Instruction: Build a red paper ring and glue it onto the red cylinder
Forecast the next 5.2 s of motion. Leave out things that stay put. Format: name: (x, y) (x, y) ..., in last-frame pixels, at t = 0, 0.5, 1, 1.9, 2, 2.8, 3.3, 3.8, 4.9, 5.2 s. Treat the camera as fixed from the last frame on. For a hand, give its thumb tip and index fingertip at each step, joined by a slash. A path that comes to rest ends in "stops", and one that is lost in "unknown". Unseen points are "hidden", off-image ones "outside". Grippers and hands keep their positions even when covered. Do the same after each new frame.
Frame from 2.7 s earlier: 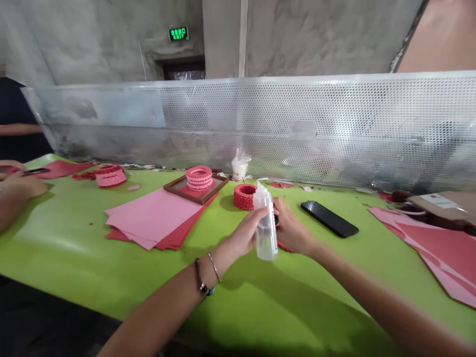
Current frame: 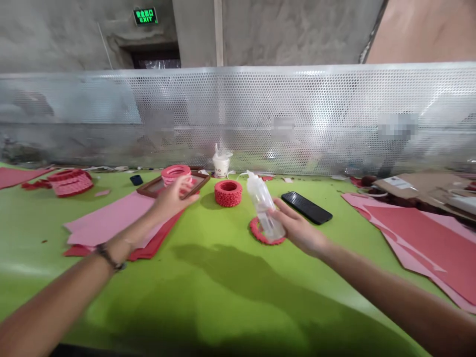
clear glue bottle: (265, 207) (289, 195) (293, 187) (292, 213) (288, 211) (264, 206) (283, 208) (304, 198) (291, 208) (306, 199)
red layered paper cylinder: (228, 193) (228, 197) (258, 229) (260, 230) (260, 231) (260, 236) (260, 232) stops
left hand: (196, 196)/(189, 177) (230, 204)/(221, 185) (258, 244)/(248, 200) (265, 247)/(254, 205) (265, 246)/(254, 206) (259, 231)/(254, 204) (262, 238)/(252, 204) stops
right hand: (263, 212)/(257, 203) (287, 209)/(283, 200) (303, 200)/(303, 193) (294, 191)/(300, 197) (285, 192)/(295, 193) (247, 193)/(252, 176) (270, 202)/(275, 204) (295, 189)/(297, 194) (280, 200)/(285, 203) (296, 190)/(299, 194)

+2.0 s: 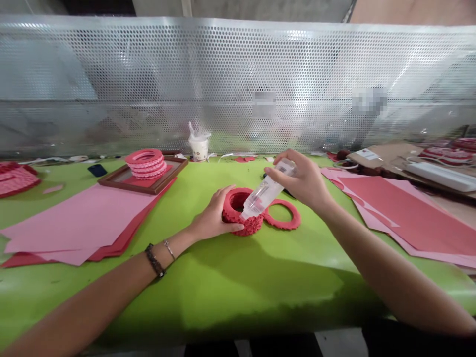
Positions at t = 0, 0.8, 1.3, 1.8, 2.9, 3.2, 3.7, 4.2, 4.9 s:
clear glue bottle: (269, 188) (241, 185) (263, 185) (284, 173) (271, 184) (286, 174) (278, 178) (271, 176) (279, 166)
left hand: (247, 226)/(235, 187) (239, 212)/(235, 184) (243, 218)/(233, 185) stops
right hand: (264, 168)/(275, 168) (221, 172)/(226, 153) (248, 180)/(255, 182) (275, 164)/(277, 169) (259, 177)/(265, 181) (276, 165)/(279, 169) (262, 178)/(270, 178) (255, 182)/(260, 185) (261, 178)/(266, 177)

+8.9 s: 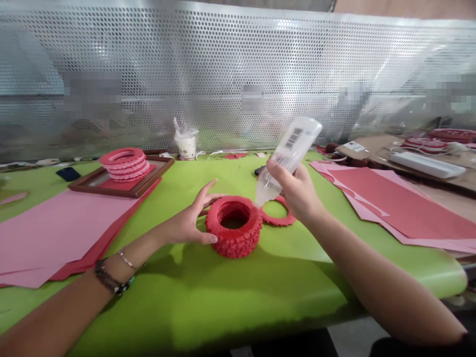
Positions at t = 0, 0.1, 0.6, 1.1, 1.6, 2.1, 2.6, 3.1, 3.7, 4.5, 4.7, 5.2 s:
clear glue bottle: (287, 161) (280, 165) (281, 170) (259, 181) (268, 168) (279, 176) (282, 185) (287, 185) (284, 186) (278, 184) (286, 173) (286, 173)
red layered paper cylinder: (234, 226) (236, 224) (226, 202) (222, 202) (232, 211) (232, 211) (246, 228) (245, 227) (243, 229) stops
left hand: (222, 241)/(217, 180) (223, 239)/(216, 179) (233, 226)/(209, 174) (230, 221)/(206, 175) (235, 231)/(215, 179) (237, 228)/(217, 180) (244, 251)/(227, 186) (245, 251)/(229, 188) (238, 251)/(233, 189) (233, 256)/(231, 188) stops
right hand: (266, 162)/(265, 169) (258, 168)/(260, 173) (250, 181)/(253, 183) (236, 194)/(239, 192) (245, 174)/(250, 179) (255, 192)/(258, 190) (262, 194)/(267, 196) (264, 196)/(276, 199) (264, 198)/(270, 198) (260, 194)/(268, 181) (268, 181)/(277, 169) (266, 187)/(275, 173)

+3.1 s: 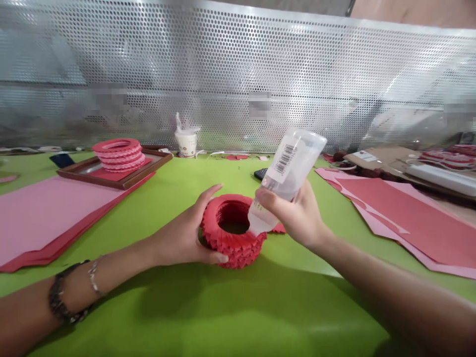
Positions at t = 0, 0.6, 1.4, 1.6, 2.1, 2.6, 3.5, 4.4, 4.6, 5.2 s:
clear glue bottle: (285, 180) (282, 181) (275, 180) (286, 168) (286, 168) (283, 173) (295, 159) (280, 170) (275, 171) (288, 166)
red layered paper cylinder: (234, 230) (231, 232) (231, 235) (232, 236) (231, 236) (230, 237) (231, 213) stops
left hand: (230, 259)/(221, 184) (221, 259)/(224, 185) (215, 264)/(223, 184) (214, 263)/(223, 185) (215, 265)/(221, 185) (214, 265)/(224, 190) (218, 239)/(214, 182) (226, 243)/(222, 192) stops
right hand: (256, 192)/(270, 197) (256, 195)/(264, 196) (252, 190)/(263, 177) (263, 175)/(275, 164) (260, 183)/(273, 168) (260, 185)/(268, 177) (277, 153)/(278, 162) (256, 172)/(270, 167) (252, 179)/(265, 169) (262, 173)/(277, 162)

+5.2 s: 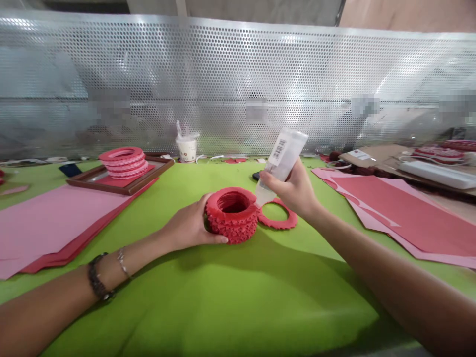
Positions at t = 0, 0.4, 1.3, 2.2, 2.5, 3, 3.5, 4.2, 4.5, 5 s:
clear glue bottle: (280, 167) (277, 168) (276, 171) (267, 181) (275, 173) (272, 177) (289, 165) (268, 175) (270, 173) (283, 166)
red layered paper cylinder: (232, 215) (233, 214) (230, 227) (229, 231) (229, 231) (230, 231) (226, 215) (231, 216) stops
left hand: (228, 239)/(222, 195) (228, 240)/(223, 194) (214, 249)/(230, 199) (212, 252)/(234, 207) (211, 251)/(233, 207) (214, 251)/(234, 208) (212, 226)/(215, 188) (229, 237)/(232, 197) (228, 234)/(234, 202) (230, 234)/(235, 205)
right hand: (257, 174)/(271, 164) (258, 172)/(267, 167) (257, 175)/(270, 169) (249, 184)/(261, 178) (257, 176)/(268, 171) (253, 184)/(263, 177) (271, 161)/(277, 168) (248, 183)/(261, 175) (252, 178)/(264, 173) (263, 166)/(272, 164)

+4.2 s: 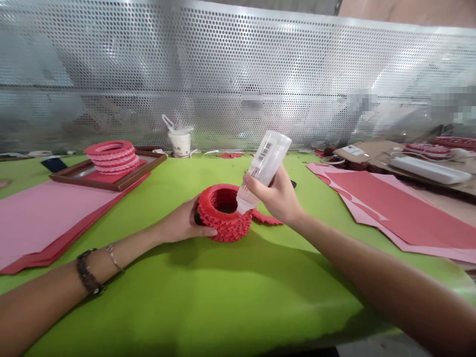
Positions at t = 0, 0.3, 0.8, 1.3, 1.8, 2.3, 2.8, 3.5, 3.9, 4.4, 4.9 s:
clear glue bottle: (263, 171) (264, 169) (277, 161) (271, 165) (265, 167) (260, 166) (266, 168) (284, 154) (278, 158) (280, 157) (263, 170)
red layered paper cylinder: (225, 212) (225, 211) (227, 211) (228, 211) (228, 211) (227, 210) (227, 211) (230, 223) (231, 221) (233, 208) (235, 208)
left hand: (222, 233)/(226, 192) (221, 229)/(228, 198) (223, 230)/(229, 200) (222, 228)/(228, 201) (222, 230)/(228, 201) (224, 230)/(230, 201) (224, 230)/(230, 197) (215, 242)/(227, 193) (216, 247)/(226, 194) (218, 227)/(220, 194) (230, 233)/(230, 188)
right hand: (241, 178)/(255, 170) (246, 174)/(258, 168) (258, 160)/(266, 159) (253, 169)/(264, 164) (246, 173)/(257, 167) (237, 183)/(254, 163) (248, 171)/(260, 161) (266, 150)/(271, 154) (261, 153)/(262, 159) (262, 151)/(266, 158) (240, 177)/(253, 170)

